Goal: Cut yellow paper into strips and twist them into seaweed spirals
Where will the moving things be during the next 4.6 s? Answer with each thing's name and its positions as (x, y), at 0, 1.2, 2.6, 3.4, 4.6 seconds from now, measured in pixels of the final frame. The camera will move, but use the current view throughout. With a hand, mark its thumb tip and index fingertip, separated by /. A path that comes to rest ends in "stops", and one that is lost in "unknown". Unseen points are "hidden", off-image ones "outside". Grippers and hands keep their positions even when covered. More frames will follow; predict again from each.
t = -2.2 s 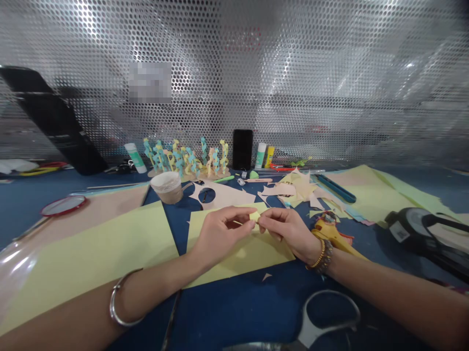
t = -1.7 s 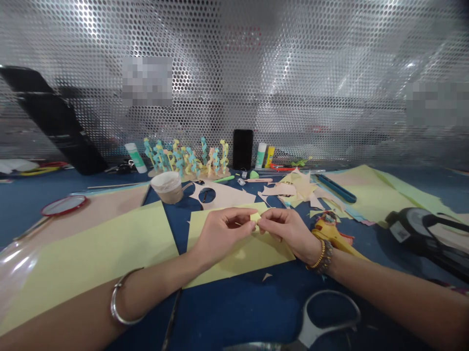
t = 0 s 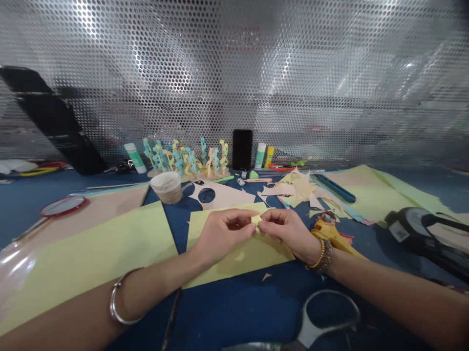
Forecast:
left hand: (256, 226)/(259, 216) (253, 222)/(256, 212) (253, 218)/(254, 209) stops
right hand: (256, 225)/(261, 232) (257, 221)/(257, 226) (256, 216)/(256, 224) stops

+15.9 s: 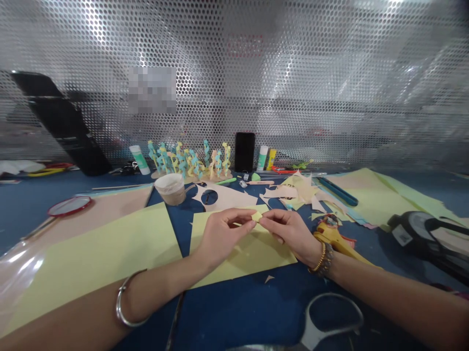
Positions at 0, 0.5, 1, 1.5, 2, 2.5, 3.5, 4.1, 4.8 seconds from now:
right hand: (259, 219)/(259, 225) (260, 218)/(258, 223) (258, 220)/(258, 224) (261, 217)/(260, 223) (260, 220)/(258, 218) (261, 218)/(256, 212) (259, 222)/(259, 215) (261, 219)/(260, 221) (260, 220)/(260, 224)

